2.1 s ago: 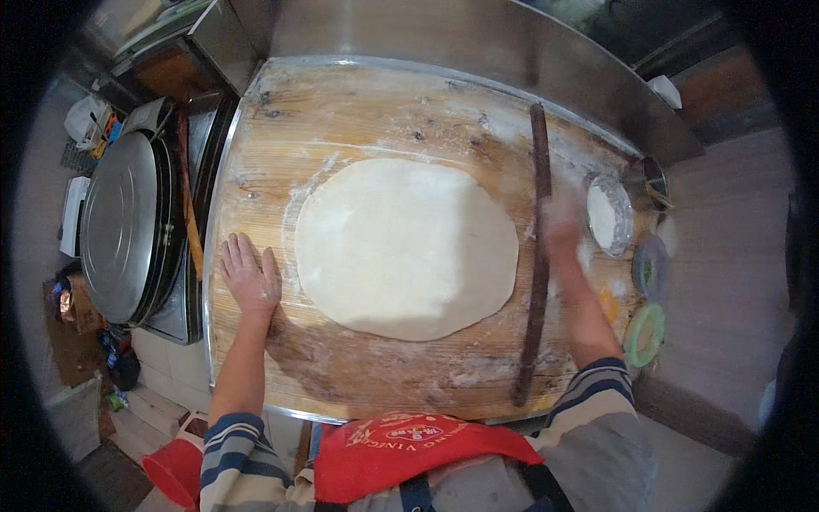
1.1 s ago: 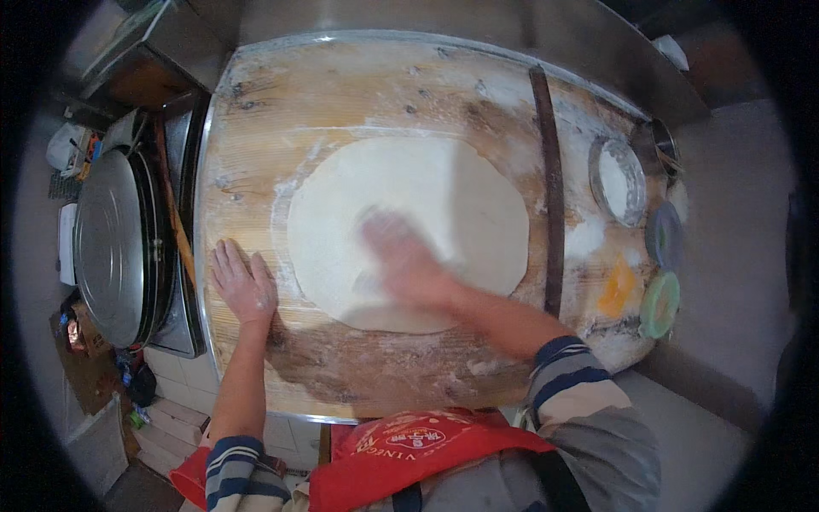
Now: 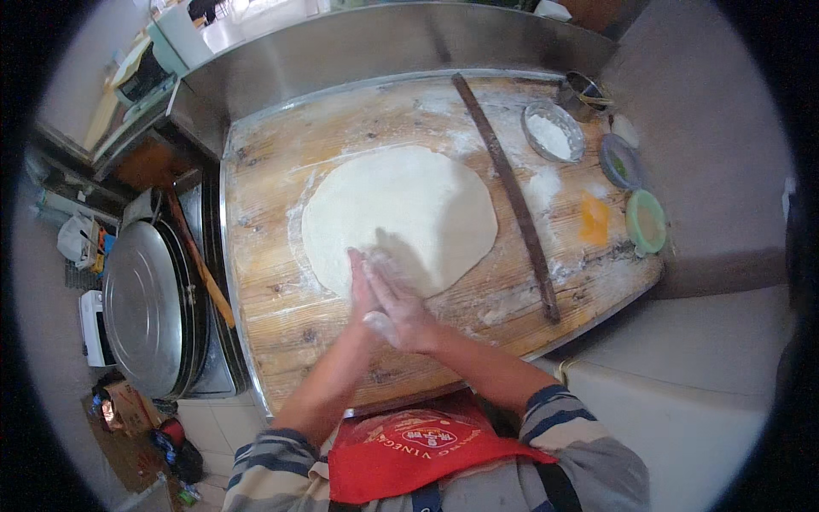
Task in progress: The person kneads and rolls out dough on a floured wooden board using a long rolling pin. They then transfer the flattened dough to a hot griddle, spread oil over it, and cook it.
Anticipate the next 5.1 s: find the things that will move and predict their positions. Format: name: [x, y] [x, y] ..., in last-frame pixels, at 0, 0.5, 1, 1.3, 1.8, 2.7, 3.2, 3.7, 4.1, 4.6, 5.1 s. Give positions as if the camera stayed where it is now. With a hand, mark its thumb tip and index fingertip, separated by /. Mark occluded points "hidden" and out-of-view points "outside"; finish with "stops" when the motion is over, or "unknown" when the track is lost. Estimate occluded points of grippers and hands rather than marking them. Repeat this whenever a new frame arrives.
long dark wooden rolling pin: [514, 192] [498, 192] [401, 254] [386, 225] [376, 175] [388, 218] [411, 262] [429, 313] [372, 247] [431, 225] [425, 219]
left hand: [348, 250]/[361, 247] [384, 341]/[373, 321] [346, 287]/[315, 255] [338, 209]/[310, 177] [354, 157]/[333, 132] [346, 195]/[321, 167] [380, 254]/[354, 221] [405, 324]/[387, 286] [370, 257]/[374, 224] [484, 217]/[489, 180] [466, 212]/[477, 173]
right hand: [379, 305]/[388, 256] [519, 252]/[526, 235] [478, 251]/[469, 223] [448, 203]/[452, 164] [405, 157]/[409, 122] [427, 181]/[433, 149] [452, 243]/[455, 202] [477, 315]/[474, 276] [434, 318]/[439, 296] [542, 287]/[567, 264] [552, 287]/[574, 265]

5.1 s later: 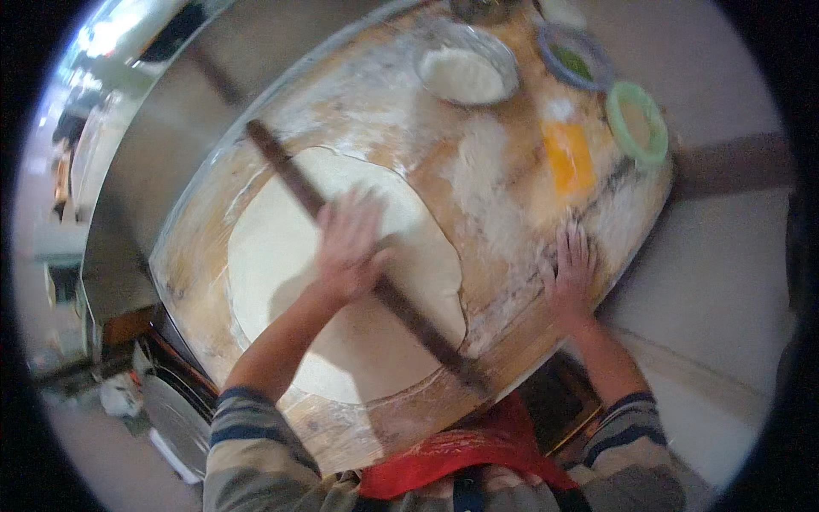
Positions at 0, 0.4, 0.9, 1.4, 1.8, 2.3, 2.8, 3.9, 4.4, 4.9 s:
long dark wooden rolling pin: [361, 261] [378, 250] [393, 248] [338, 291] [303, 318] [261, 363] [302, 367] [268, 219] [312, 271] [385, 332]
left hand: [398, 240]/[387, 188] [413, 230]/[402, 184] [419, 230]/[414, 183] [387, 261]/[372, 216] [356, 303]/[340, 265] [281, 355]/[256, 329] [277, 356]/[287, 351] [238, 230]/[207, 219] [271, 331]/[230, 312] [329, 373]/[286, 358]
right hand: [543, 264]/[562, 229] [537, 264]/[557, 233] [535, 268]/[556, 236] [544, 258]/[561, 228] [553, 247]/[564, 220] [554, 250]/[569, 223] [440, 343]/[416, 313] [289, 182]/[280, 142] [357, 240]/[337, 190] [411, 316]/[382, 271]

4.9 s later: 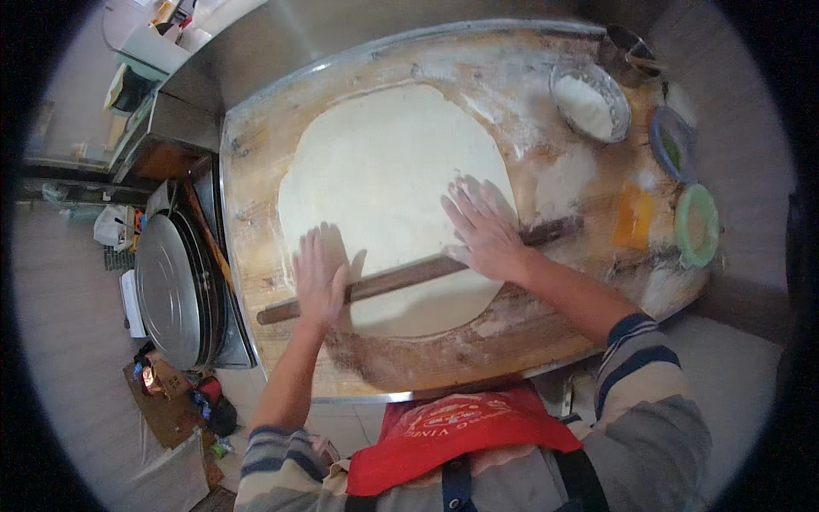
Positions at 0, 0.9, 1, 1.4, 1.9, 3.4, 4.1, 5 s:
long dark wooden rolling pin: [422, 271] [408, 204] [458, 195] [519, 188] [363, 206] [392, 242] [412, 180] [400, 212]
left hand: [350, 282]/[319, 248] [446, 209]/[451, 167] [503, 211]/[513, 170] [572, 208]/[582, 169] [410, 222]/[413, 181] [393, 236]/[420, 235] [376, 261]/[330, 250] [356, 213]/[319, 182]
right hand: [452, 270]/[451, 218] [435, 293]/[451, 263] [519, 288]/[542, 261] [564, 292]/[591, 267] [571, 290]/[596, 268] [456, 259]/[444, 216] [447, 154]/[421, 152] [474, 225]/[456, 198]

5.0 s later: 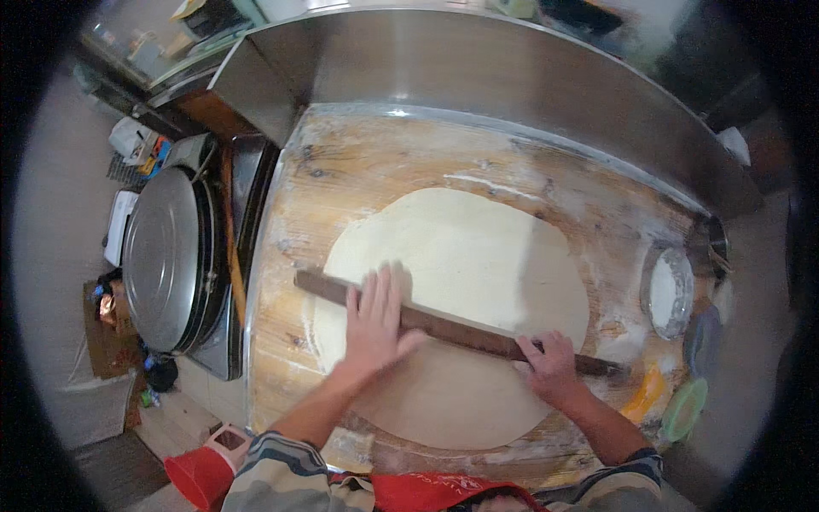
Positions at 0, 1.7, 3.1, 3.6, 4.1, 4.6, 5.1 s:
long dark wooden rolling pin: [466, 335] [529, 332] [446, 373] [440, 411] [452, 413] [401, 311] [391, 330]
left hand: [420, 317]/[394, 266] [574, 304]/[585, 261] [371, 418]/[354, 405] [361, 447]/[350, 434] [372, 446]/[363, 430] [364, 406]/[341, 391] [374, 441]/[349, 429]
right hand: [522, 367]/[521, 339] [494, 450]/[524, 426] [464, 331]/[477, 284] [492, 371]/[507, 328] [509, 400]/[529, 362] [371, 271]/[367, 219] [367, 305]/[356, 248]

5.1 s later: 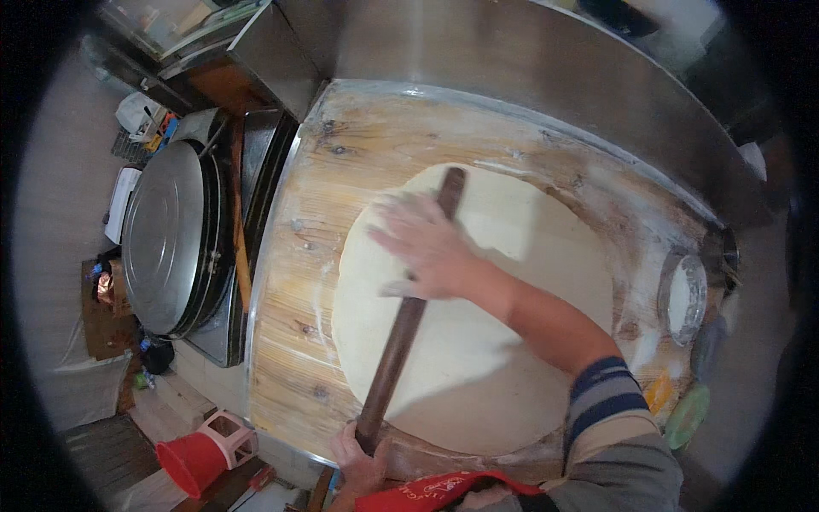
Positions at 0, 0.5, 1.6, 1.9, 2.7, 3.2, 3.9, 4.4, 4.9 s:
long dark wooden rolling pin: [407, 323] [402, 339] [465, 356] [465, 377] [483, 393] [516, 423] [538, 449] [534, 444] [479, 470]
left hand: [381, 438]/[355, 426] [384, 446]/[359, 433] [422, 304]/[398, 256] [366, 314]/[353, 264] [375, 313]/[380, 272] [407, 380]/[410, 339] [456, 426]/[464, 387] [444, 413]/[466, 386] [520, 465]/[551, 432]
right hand: [385, 295]/[375, 233] [396, 285]/[383, 227] [508, 391]/[506, 364] [511, 400]/[503, 378] [512, 416]/[507, 398] [542, 435]/[536, 423] [566, 454]/[568, 442] [531, 458]/[546, 440] [438, 504]/[464, 493]

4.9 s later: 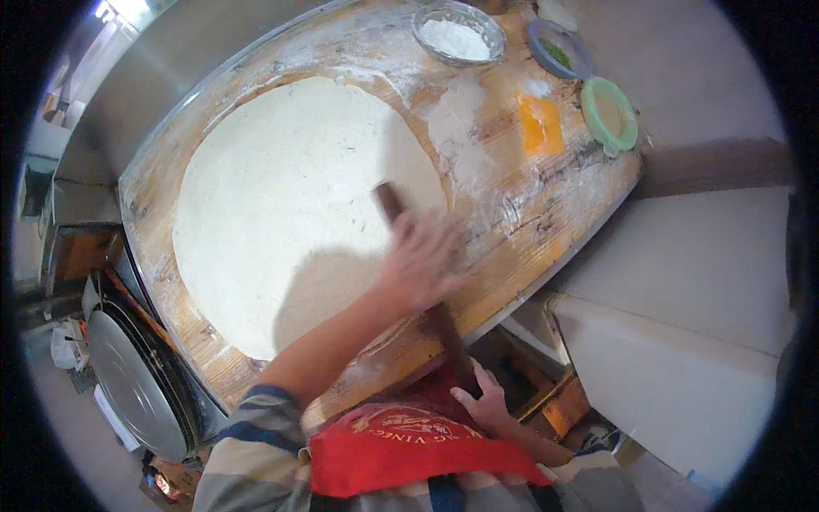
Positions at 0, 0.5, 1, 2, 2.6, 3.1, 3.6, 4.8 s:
long dark wooden rolling pin: [442, 323] [423, 264] [396, 239] [421, 169] [221, 245] [181, 291] [312, 251] [346, 329]
left hand: [462, 284]/[452, 231] [429, 228]/[410, 176] [354, 231]/[341, 192] [467, 177]/[459, 139] [258, 260]/[245, 220] [181, 268]/[172, 267] [290, 260]/[258, 231] [225, 344]/[198, 317]
right hand: [457, 385]/[471, 356] [459, 347]/[476, 310] [405, 289]/[417, 245] [484, 245]/[502, 210] [490, 236]/[505, 204] [450, 244]/[461, 204] [412, 304]/[410, 271] [396, 332]/[382, 312]

